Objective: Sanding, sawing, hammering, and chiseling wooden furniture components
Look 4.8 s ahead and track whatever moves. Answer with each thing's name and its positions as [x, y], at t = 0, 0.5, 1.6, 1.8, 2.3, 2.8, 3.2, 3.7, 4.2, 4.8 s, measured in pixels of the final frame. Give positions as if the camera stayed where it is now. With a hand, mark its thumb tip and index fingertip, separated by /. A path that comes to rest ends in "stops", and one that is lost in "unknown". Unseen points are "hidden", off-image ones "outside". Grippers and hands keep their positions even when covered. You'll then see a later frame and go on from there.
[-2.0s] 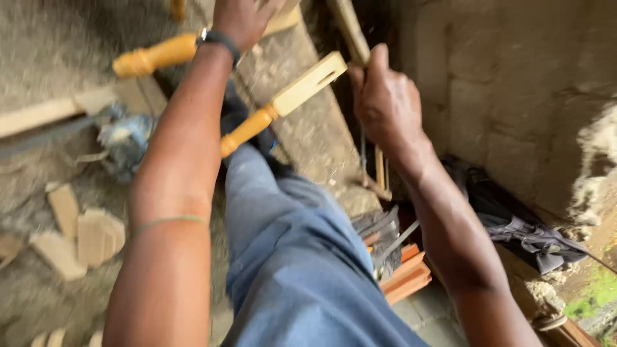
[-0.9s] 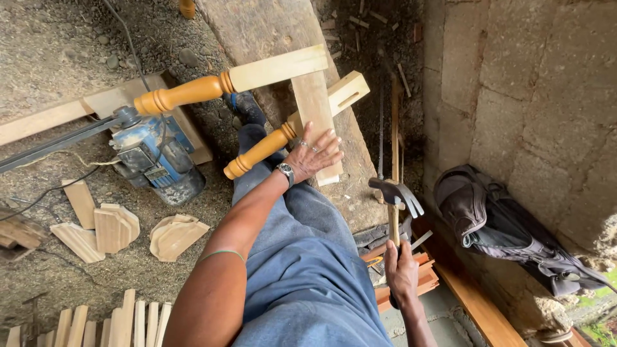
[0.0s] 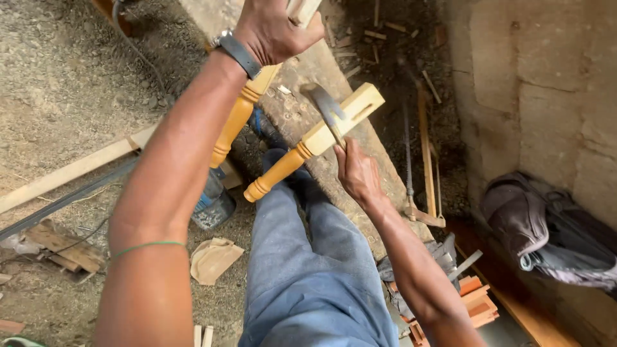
claw hammer: [335, 133] [304, 88] [302, 91] [303, 93] [302, 108] [305, 93] [296, 93] [296, 97] [290, 93] [295, 100]
flat wooden rail with tenons: [304, 32] outside outside outside outside outside outside outside outside outside
turned wooden leg with mortise: [233, 116] [232, 112] [228, 109] [224, 108] [211, 102] [208, 97] [206, 98] hidden hidden hidden
right hand: [337, 151]/[341, 149] [294, 96]/[304, 103] [302, 101]/[313, 106] [303, 106]/[316, 109] [298, 106]/[309, 112] [303, 108]/[311, 96] [298, 98]/[311, 83] [300, 100]/[309, 105] stops

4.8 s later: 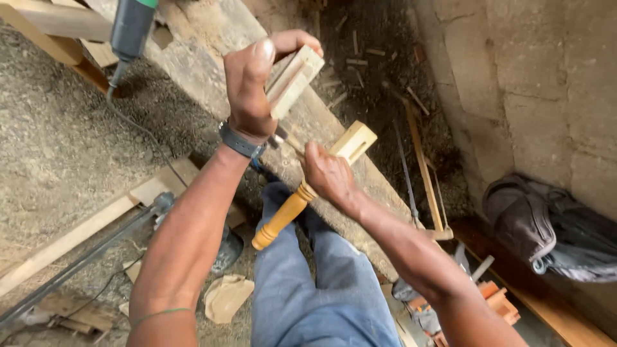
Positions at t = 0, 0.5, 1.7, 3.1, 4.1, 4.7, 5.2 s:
claw hammer: [294, 146] [355, 189] [425, 256] [383, 234] stops
flat wooden rail with tenons: [292, 82] hidden outside [441, 305] [413, 304] [395, 253] [333, 162]
turned wooden leg with mortise: hidden [246, 137] [246, 137] [248, 115] [228, 68] [175, 112] [175, 112]
turned wooden leg with mortise: [308, 190] [308, 190] [308, 190] [308, 190] [308, 190] [310, 161] [261, 107]
right hand: [299, 157]/[311, 156] [360, 200]/[365, 196] outside/[383, 321] [450, 305]/[442, 315] [420, 294]/[414, 313] [402, 252]/[398, 250] [347, 193]/[340, 192]

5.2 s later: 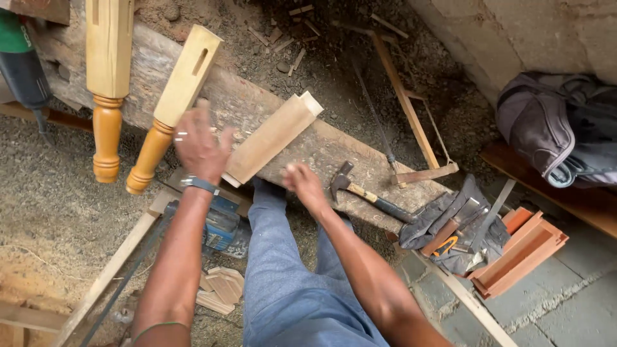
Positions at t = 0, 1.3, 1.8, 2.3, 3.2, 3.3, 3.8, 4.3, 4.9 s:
flat wooden rail with tenons: [272, 138] [261, 142] [253, 141] [252, 137] [253, 140] stops
turned wooden leg with mortise: [172, 111] [169, 123] stops
wooden bow saw: [405, 101] [421, 76] [436, 66] [443, 79] [419, 99] [417, 97] [431, 121] [407, 97] [414, 105]
left hand: [228, 128]/[207, 101] [310, 133]/[301, 108] [308, 130]/[293, 101] [296, 134]/[297, 99] [296, 134]/[298, 99] [297, 134]/[298, 98] [298, 138]/[298, 101] [292, 133]/[299, 105] [292, 132]/[301, 104]
right hand: [294, 165]/[292, 166] [437, 120]/[440, 133] [410, 209]/[423, 211] [430, 221]/[437, 235] [418, 232]/[424, 244] [419, 231]/[425, 244] [452, 286]/[457, 301] [409, 216]/[417, 234] [432, 241]/[437, 266]

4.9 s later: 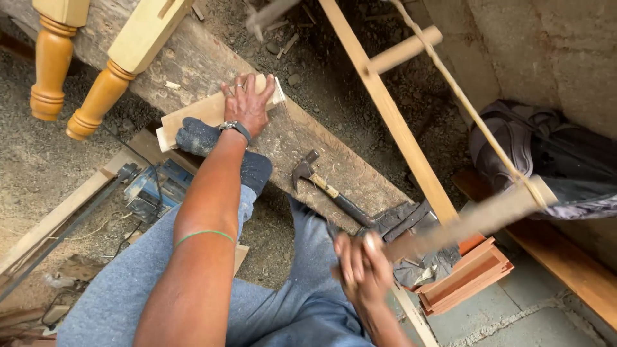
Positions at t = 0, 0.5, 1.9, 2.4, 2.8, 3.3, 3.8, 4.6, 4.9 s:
wooden bow saw: [381, 101] [359, 56] [384, 121] [365, 77] [375, 106] [347, 64] [357, 92] [375, 109] [359, 84]
left hand: [257, 108]/[271, 80] [260, 109]/[270, 81] [261, 117]/[271, 80] stops
right hand: [368, 238]/[368, 264] [336, 151]/[337, 173] [376, 262]/[365, 285] [331, 144]/[324, 169] [357, 212]/[349, 245] [327, 131]/[318, 156] [353, 197]/[343, 228] [359, 212]/[347, 248] [338, 157]/[328, 188]

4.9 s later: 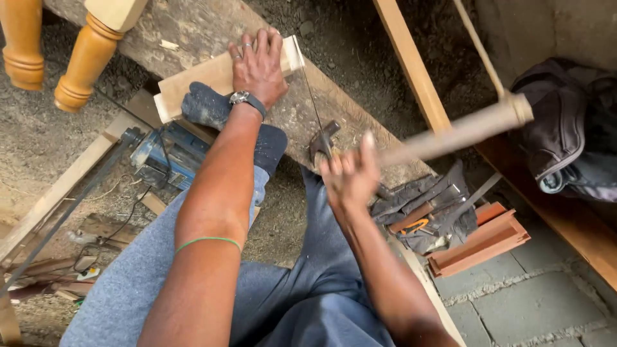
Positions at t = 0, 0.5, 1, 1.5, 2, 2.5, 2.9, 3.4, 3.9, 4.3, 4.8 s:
wooden bow saw: [405, 50] [436, 90] [434, 82] [414, 45] [397, 32] [425, 86] [400, 21] [431, 97] [414, 42] [434, 102] [404, 60]
right hand: [371, 142]/[358, 178] [403, 231]/[388, 265] [393, 204]/[380, 242] [368, 139]/[356, 178] [354, 113]/[343, 142] [397, 214]/[383, 253] [349, 94]/[345, 121] [410, 240]/[397, 277] [358, 104]/[351, 130] [413, 256]/[398, 293] [375, 168]/[370, 206]

